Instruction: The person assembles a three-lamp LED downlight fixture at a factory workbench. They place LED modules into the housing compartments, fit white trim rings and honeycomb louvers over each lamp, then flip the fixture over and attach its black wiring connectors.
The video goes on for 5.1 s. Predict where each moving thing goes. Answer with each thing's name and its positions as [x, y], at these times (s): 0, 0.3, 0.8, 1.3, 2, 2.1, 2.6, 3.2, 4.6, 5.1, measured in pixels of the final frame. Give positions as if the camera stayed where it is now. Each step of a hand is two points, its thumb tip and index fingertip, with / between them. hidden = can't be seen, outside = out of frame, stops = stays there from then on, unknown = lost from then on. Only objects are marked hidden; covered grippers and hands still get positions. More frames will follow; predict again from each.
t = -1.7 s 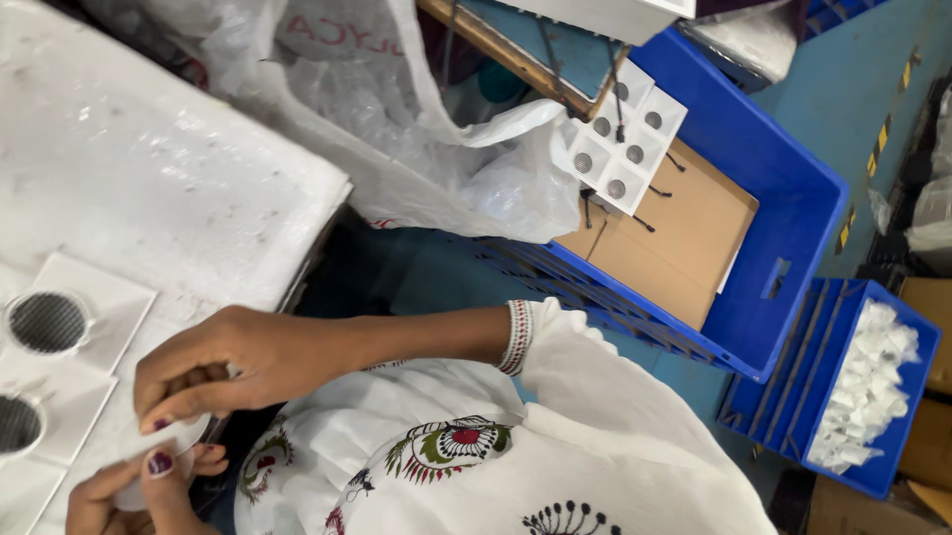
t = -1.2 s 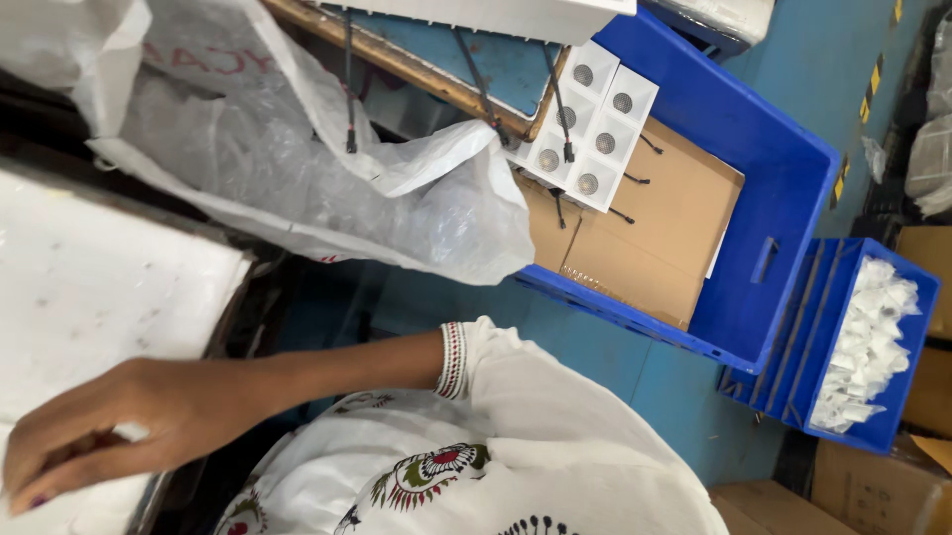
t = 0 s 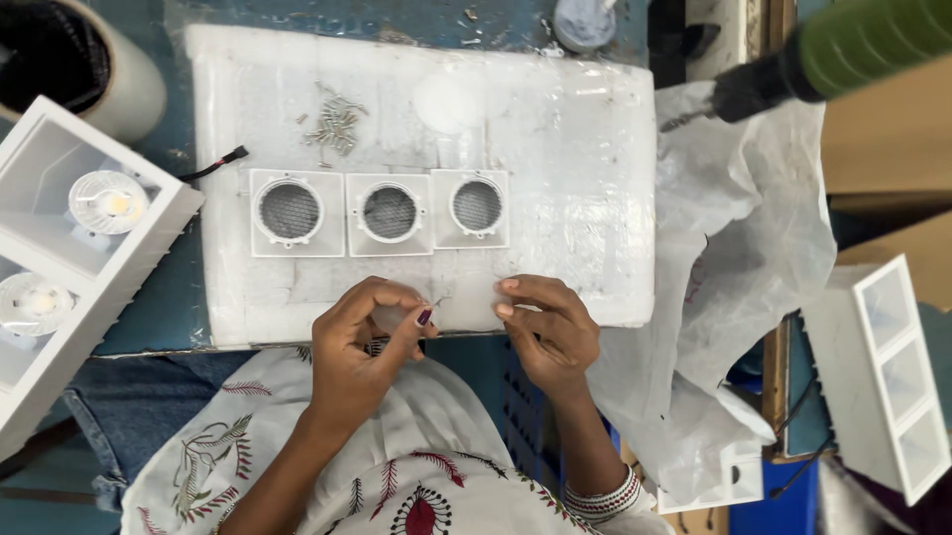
frosted round diffuser disc: hidden [450, 277] [397, 189] [397, 193] [392, 193] [391, 192] [362, 191] stops
frosted round diffuser disc: [390, 317] [336, 302] [336, 292] [339, 292] [342, 289] [343, 289] [343, 268] [324, 180] [295, 178] [281, 177]
left hand: [421, 314]/[418, 308] [377, 296]/[374, 289] [381, 289]/[372, 280] [383, 287]/[377, 277] [388, 284]/[377, 276] [388, 284]/[377, 276] [367, 280]/[362, 233] [291, 254]/[275, 209] [310, 240]/[286, 182] [313, 233]/[294, 180]
right hand: [499, 303]/[506, 312] [481, 262]/[481, 246] [427, 169]/[427, 165] [420, 173]/[417, 164] [397, 196]/[403, 156] [396, 195]/[403, 157] [408, 154]/[399, 118] [347, 157]/[349, 152] [334, 157]/[336, 144] outside

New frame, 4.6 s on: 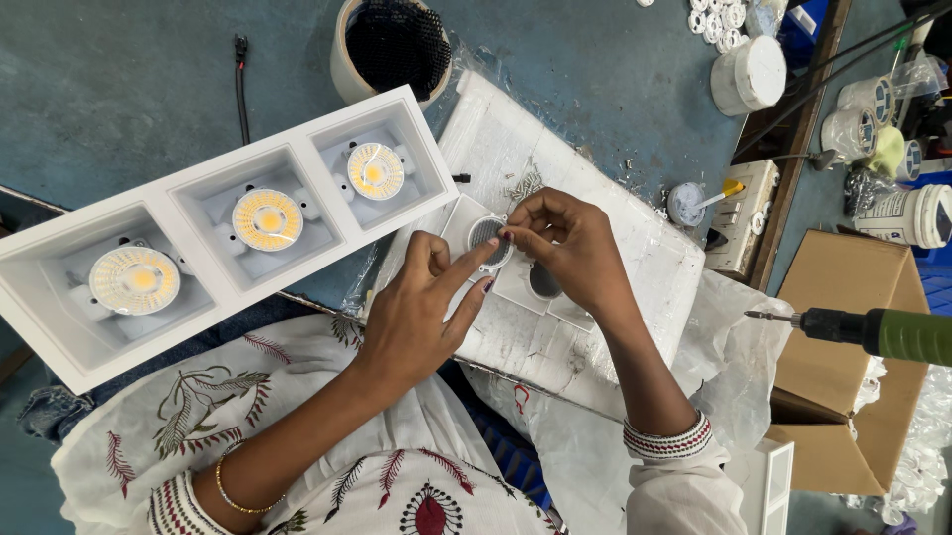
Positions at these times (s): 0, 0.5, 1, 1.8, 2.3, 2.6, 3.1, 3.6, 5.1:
frosted round diffuser disc: hidden hidden hidden hidden hidden [615, 234] [613, 252] [526, 337] [597, 304]
left hand: [483, 289]/[490, 243] [483, 283]/[492, 243] [476, 290]/[488, 242] [465, 291]/[468, 230] [471, 296]/[476, 250] [478, 297]/[485, 254] [498, 312]/[514, 278] [502, 332]/[516, 313] [508, 358]/[510, 344]
right hand: [509, 233]/[513, 225] [571, 131]/[574, 130] [578, 118]/[577, 108] [600, 242]/[624, 192] [594, 249]/[607, 203] [589, 244]/[599, 207] [650, 242]/[637, 233] [544, 325]/[546, 305] [620, 307]/[618, 301]

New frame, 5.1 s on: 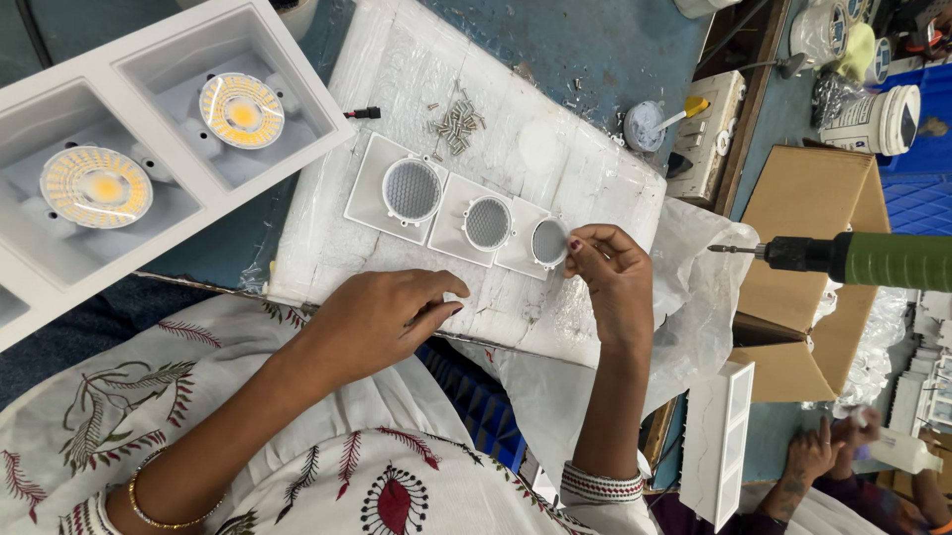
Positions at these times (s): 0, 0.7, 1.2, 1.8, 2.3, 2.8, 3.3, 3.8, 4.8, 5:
white three-lamp downlight housing: [89, 178] [89, 178] [102, 178] [227, 228] [642, 279] [725, 276] [731, 244] [723, 262] [734, 233] [778, 272]
left hand: [454, 310]/[457, 294] [456, 311]/[459, 295] [210, 287]/outside [274, 339]/[30, 181] [624, 403]/[671, 271] [464, 303]/[420, 116] [435, 257]/[409, 121] [431, 250]/[417, 127] [419, 242]/[425, 106] [421, 246]/[424, 108]
right hand: [577, 241]/[575, 235] [553, 238]/[568, 223] [659, 217]/[652, 217] [446, 315]/[447, 250] [559, 329]/[548, 221] [778, 319]/[739, 196] [775, 246]/[707, 134] [748, 277]/[690, 180] [758, 331]/[746, 239] [796, 287]/[748, 192]

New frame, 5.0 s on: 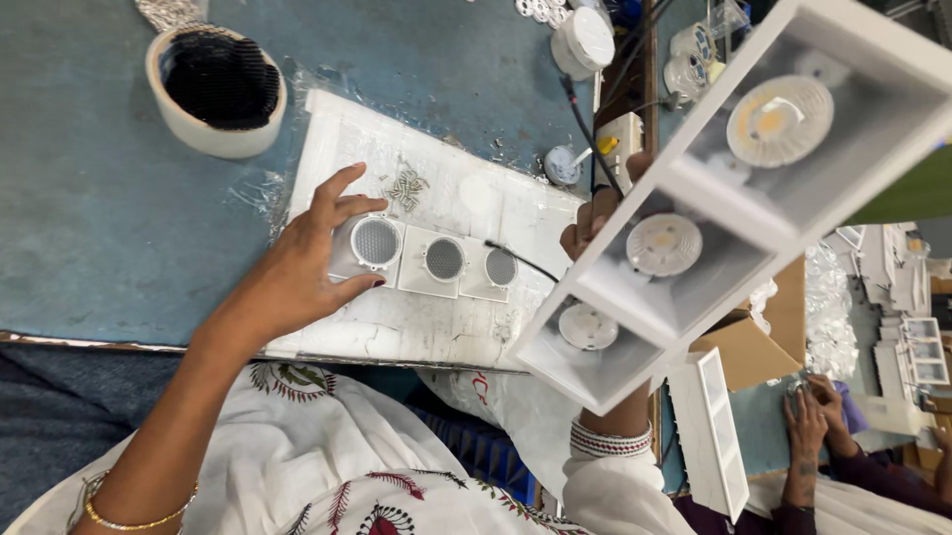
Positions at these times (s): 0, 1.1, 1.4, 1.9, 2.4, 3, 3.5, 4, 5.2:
white three-lamp downlight housing: [684, 245] [490, 243] [468, 243] [460, 248] [512, 177] [519, 176] [543, 195] [570, 200] [597, 205]
white square trim with honeycomb louver: [370, 244] [341, 248] [348, 244] [360, 237] [372, 230] [371, 230] [357, 228] stops
left hand: [381, 285]/[362, 167] [370, 281]/[355, 162] [363, 276]/[358, 158] [357, 279]/[354, 172] [391, 272]/[361, 154] [386, 282]/[369, 163] [440, 290]/[449, 215] [423, 288]/[445, 228] [479, 282]/[524, 230]
right hand: [695, 250]/[636, 184] [506, 298]/[541, 180] [476, 291]/[482, 184] [467, 303]/[470, 187] [507, 256]/[563, 146] [517, 253]/[570, 149] [540, 272]/[597, 175] [559, 273]/[618, 182] [582, 289]/[644, 187]

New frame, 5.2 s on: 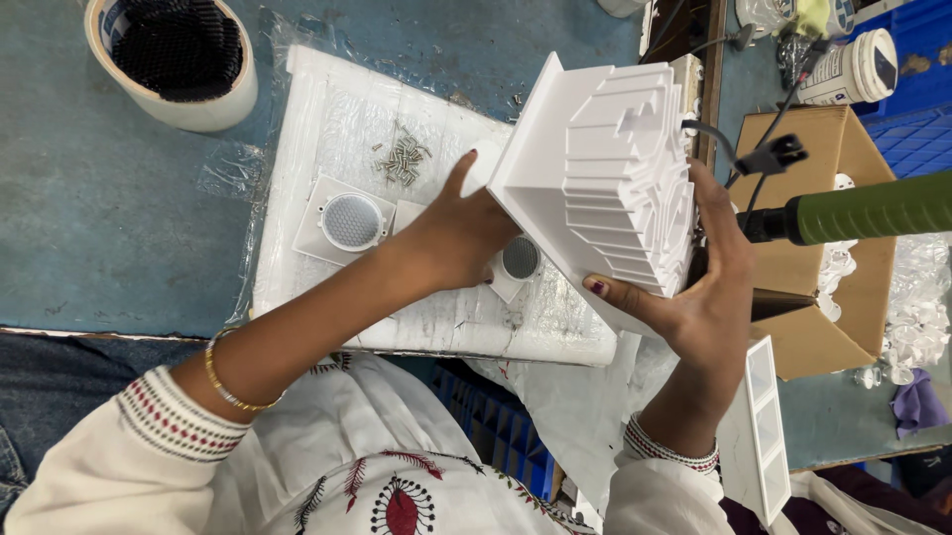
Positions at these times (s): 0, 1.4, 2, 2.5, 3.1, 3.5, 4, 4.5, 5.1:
white three-lamp downlight housing: [610, 186] [530, 214] [456, 230] [430, 216] [425, 216] [423, 221] [421, 220] [424, 215] [420, 225]
white square trim with honeycomb louver: [347, 223] [350, 226] [325, 220] [299, 216] [297, 211] hidden hidden hidden hidden
white square trim with honeycomb louver: [515, 262] [493, 290] hidden hidden hidden hidden hidden hidden hidden
left hand: [485, 263]/[536, 206] [350, 278]/[364, 152] [346, 261]/[334, 130] [351, 265]/[313, 119] [346, 277]/[311, 121] [304, 288]/[279, 217] [415, 351]/[389, 273] [417, 337]/[394, 267] [351, 342]/[343, 311]
right hand: [585, 288]/[673, 163] [537, 299]/[595, 173] [473, 294]/[479, 176] [451, 287]/[457, 170] [448, 280]/[460, 165] [450, 284]/[459, 167] [449, 289]/[463, 167] [450, 288]/[467, 164] [447, 287]/[450, 175]

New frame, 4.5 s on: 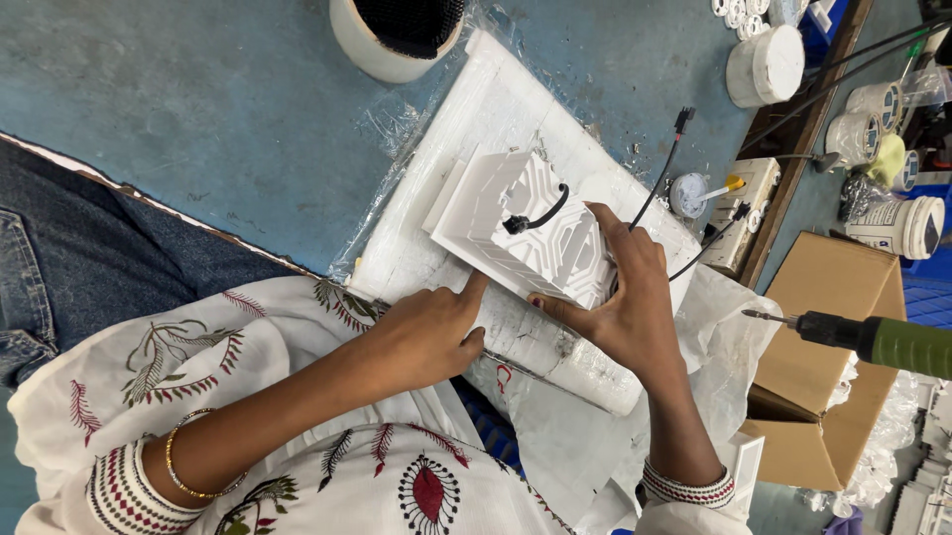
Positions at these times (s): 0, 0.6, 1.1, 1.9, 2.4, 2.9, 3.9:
white three-lamp downlight housing: [535, 233] [525, 240] [529, 238] [531, 259] [510, 261] [505, 262] [544, 253]
left hand: [477, 338]/[473, 265] [449, 331]/[439, 297] [472, 268]/[505, 138] [439, 256]/[479, 169] [403, 252]/[451, 158] [399, 257]/[437, 155] [443, 249]/[459, 138]
right hand: [535, 307]/[593, 203] [528, 304]/[572, 207] [521, 300]/[564, 200] [572, 342]/[619, 281] [568, 340]/[617, 278] [567, 334]/[618, 274] [622, 349]/[651, 291]

